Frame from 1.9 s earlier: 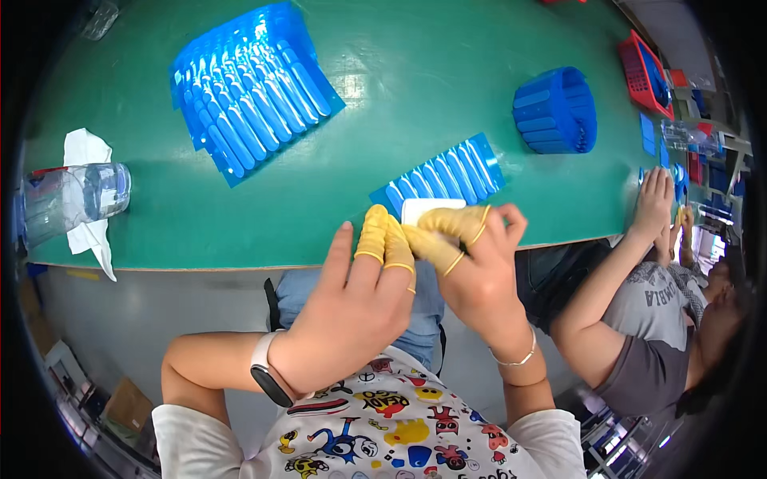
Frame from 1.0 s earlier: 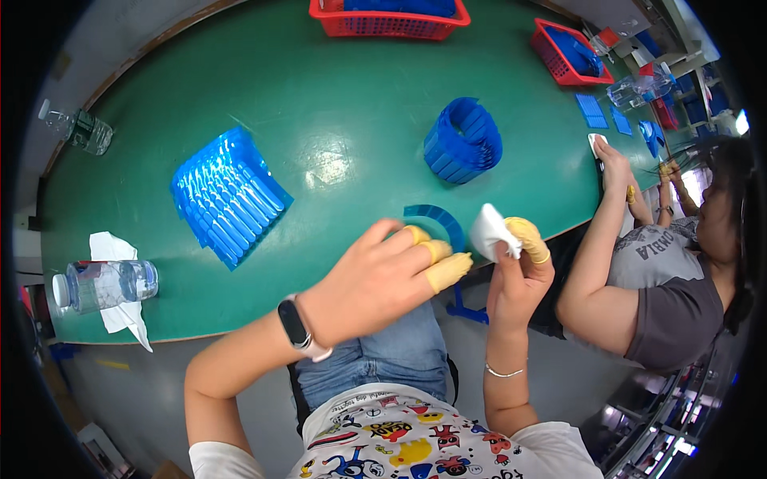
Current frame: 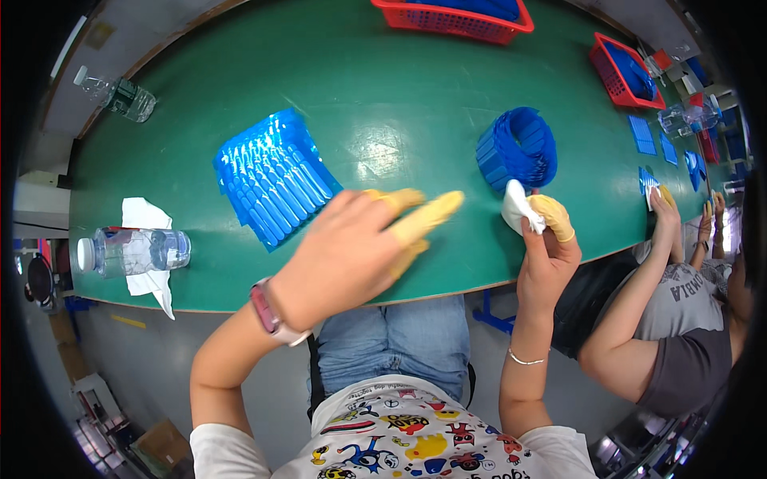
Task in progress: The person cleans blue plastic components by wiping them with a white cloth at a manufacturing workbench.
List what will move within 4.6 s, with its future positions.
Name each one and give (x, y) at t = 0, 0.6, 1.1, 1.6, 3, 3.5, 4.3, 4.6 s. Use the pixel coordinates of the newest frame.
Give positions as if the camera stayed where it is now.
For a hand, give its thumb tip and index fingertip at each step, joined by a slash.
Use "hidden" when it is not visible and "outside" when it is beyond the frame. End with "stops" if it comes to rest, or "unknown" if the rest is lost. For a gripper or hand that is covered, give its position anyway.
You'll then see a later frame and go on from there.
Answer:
white wiping cloth: (519, 208) (464, 268) (394, 261) (414, 286) (414, 287) (435, 271) (423, 229) (433, 249)
blue ribbed plastic sheet: (291, 200) (413, 261) (417, 251) (419, 260) (426, 261) (421, 268) stops
left hand: (412, 245)/(445, 201) (379, 313)/(376, 270) (373, 323)/(382, 304) (374, 321)/(383, 309) (385, 320)/(397, 311) (380, 327)/(390, 316) (383, 317)/(398, 304) (380, 319)/(394, 310)
right hand: (522, 221)/(533, 201) (471, 282)/(468, 270) (411, 299)/(388, 281) (420, 324)/(401, 302) (432, 324)/(401, 309) (451, 303)/(430, 282) (449, 259)/(423, 233) (460, 273)/(435, 253)

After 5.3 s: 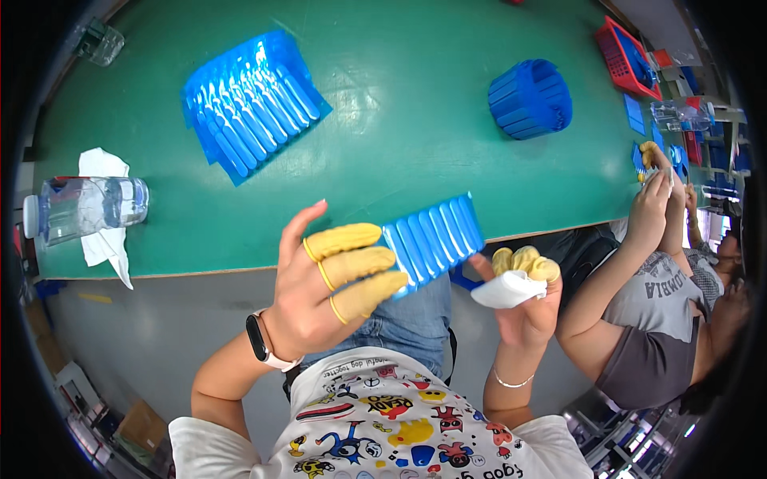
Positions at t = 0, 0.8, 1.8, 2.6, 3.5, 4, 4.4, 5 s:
white wiping cloth: (508, 290) (555, 328) (581, 150) (570, 179) (382, 172) (374, 221) (380, 207) (358, 194)
blue ribbed plastic sheet: (428, 244) (501, 289) (526, 137) hidden hidden hidden hidden hidden
blue ribbed plastic sheet: (271, 132) (271, 132) (271, 132) (262, 128) (395, 168) (396, 189) (402, 178) (410, 184)
left hand: (373, 281)/(398, 281) (434, 325)/(438, 279) (490, 147)/(488, 129) (306, 196)/(254, 135) (376, 262)/(369, 216) (372, 271)/(366, 220) (367, 267)/(363, 226) (372, 277)/(362, 233)
right hand: (519, 301)/(530, 272) (565, 365)/(575, 321) (591, 161)/(601, 143) (574, 184)/(580, 172) (374, 207)/(367, 179) (395, 234)/(381, 216) (403, 230)/(382, 209) (379, 226)/(360, 209)

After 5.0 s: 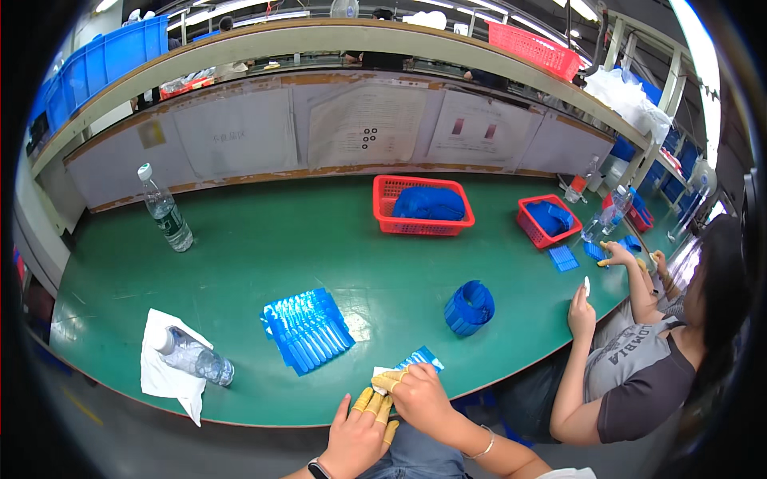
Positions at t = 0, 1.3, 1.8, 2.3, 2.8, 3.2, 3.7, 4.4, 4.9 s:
white wiping cloth: (381, 378) hidden (413, 361) (411, 374) (404, 376) (397, 387) (415, 361) (418, 351) (418, 355)
left hand: (396, 425)/(387, 398) (401, 425)/(385, 413) (402, 420)/(387, 398) (404, 414)/(394, 404) (401, 417)/(390, 402) (406, 420)/(390, 401) stops
right hand: (396, 396)/(383, 387) (401, 402)/(395, 396) (414, 382)/(409, 371) (422, 386)/(415, 376) (419, 379)/(411, 372) (407, 394)/(399, 387) (424, 369)/(417, 362) (428, 361)/(419, 354) (429, 365)/(417, 358)

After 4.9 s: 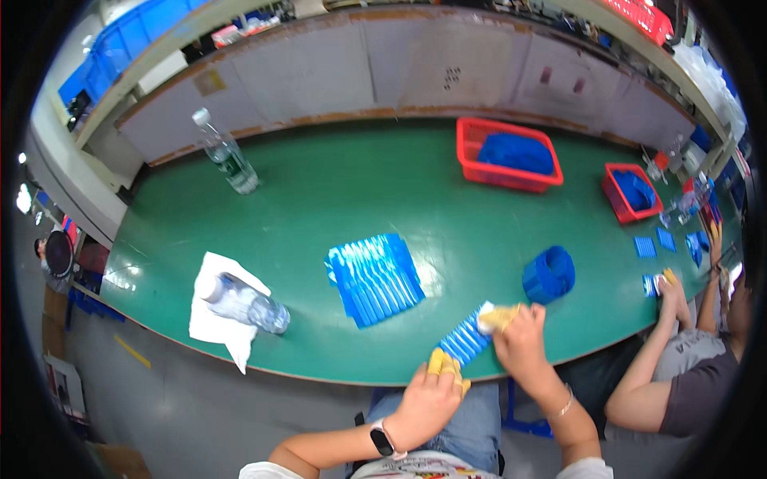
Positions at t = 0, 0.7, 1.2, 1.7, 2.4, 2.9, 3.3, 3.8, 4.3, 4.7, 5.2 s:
white wiping cloth: (485, 319) (475, 316) (483, 332) (516, 366) (513, 370) (531, 335) (528, 320) (531, 306) (507, 325) (449, 339) (463, 332)
blue ribbed plastic sheet: (465, 339) (464, 337) (471, 339) (471, 346) (492, 358) (539, 293) (547, 287) hidden hidden hidden hidden
blue ribbed plastic sheet: (383, 297) (383, 297) (383, 297) (383, 297) (383, 297) (383, 297) (383, 297) (383, 297) (471, 330) (457, 326) (465, 325)
left hand: (463, 385)/(452, 366) (457, 388)/(450, 365) (461, 372)/(447, 356) (453, 371)/(447, 337) (475, 369)/(477, 349) (527, 319)/(541, 302) (533, 301)/(548, 267) (463, 310)/(462, 267) (463, 378)/(449, 335) (444, 386)/(445, 357) (447, 383)/(446, 356)
right hand: (494, 331)/(484, 322) (478, 337)/(470, 331) (489, 346)/(483, 336) (517, 373)/(521, 360) (515, 373)/(519, 360) (531, 342)/(535, 330) (527, 322)/(528, 309) (530, 309)/(531, 297) (509, 336)/(512, 321) (458, 351)/(452, 334) (470, 344)/(466, 332)

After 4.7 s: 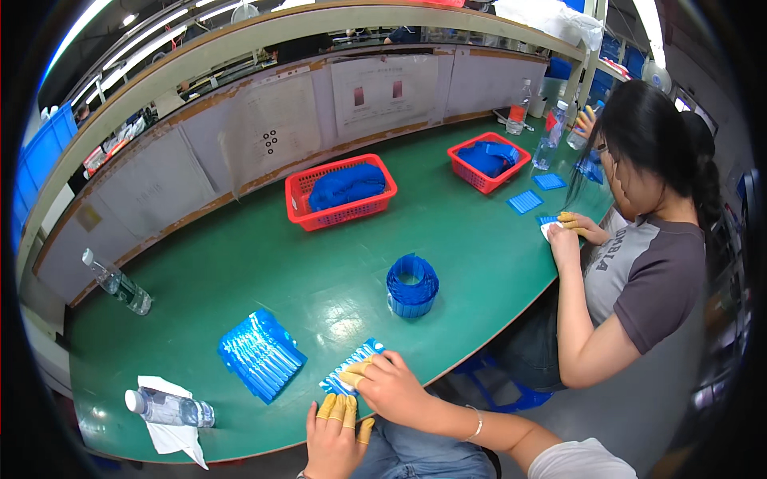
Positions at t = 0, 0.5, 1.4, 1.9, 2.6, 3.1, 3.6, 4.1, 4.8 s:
white wiping cloth: (349, 382) (359, 371) (369, 373) (364, 363) (357, 379) (358, 387) (362, 388) (368, 345) (346, 374)
blue ribbed plastic sheet: (351, 368) (356, 364) (352, 370) (346, 367) (345, 366) (344, 367) (340, 371) (335, 367) (342, 361)
left hand: (369, 422)/(351, 399) (371, 419)/(354, 397) (375, 416)/(358, 394) (375, 426)/(364, 401) (374, 423)/(365, 402) (373, 421)/(363, 401) (364, 423)/(336, 386) stops
right hand: (364, 389)/(349, 376) (372, 378)/(362, 369) (392, 376)/(372, 367) (378, 369)/(360, 362) (377, 372)/(358, 372) (379, 381)/(360, 378) (377, 390)/(355, 385) (369, 351)/(361, 346) (363, 361)/(349, 355)

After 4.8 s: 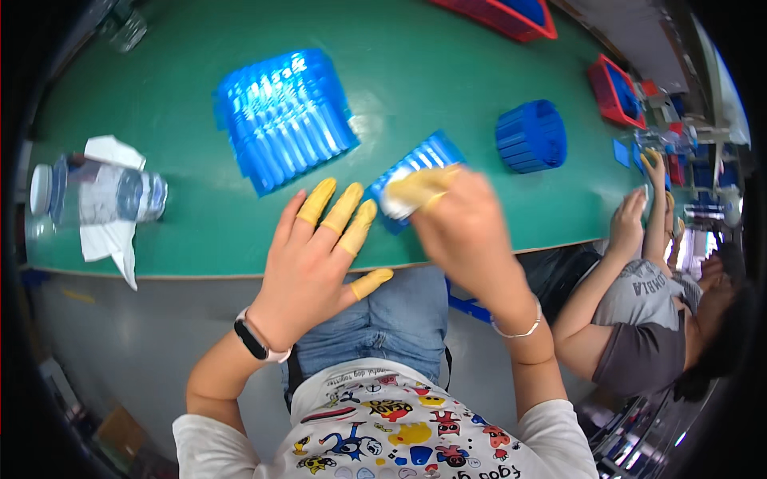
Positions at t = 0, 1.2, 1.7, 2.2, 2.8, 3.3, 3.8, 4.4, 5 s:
white wiping cloth: (397, 195) (493, 239) (528, 206) (522, 220) (395, 220) (412, 232) (459, 200) (475, 223) (445, 232)
blue ribbed plastic sheet: (416, 177) (470, 217) (527, 147) hidden hidden hidden hidden hidden hidden
blue ribbed plastic sheet: (300, 146) (300, 146) (300, 146) (318, 165) (424, 210) (432, 219) (421, 219) (423, 221) (427, 228)
left hand: (375, 271)/(363, 209) (442, 229)/(479, 198) (493, 177)/(534, 165) (332, 241)/(316, 189) (377, 288)/(377, 252) (391, 289)/(388, 262) (403, 289)/(402, 252) (402, 289)/(394, 247) (397, 295)/(384, 253)
right hand: (429, 189)/(419, 171) (491, 244)/(498, 226) (523, 209)/(532, 192) (517, 227)/(529, 214) (411, 253)/(395, 225) (424, 263)/(411, 228) (464, 229)/(453, 202) (476, 253)/(466, 235) (451, 253)/(445, 225)

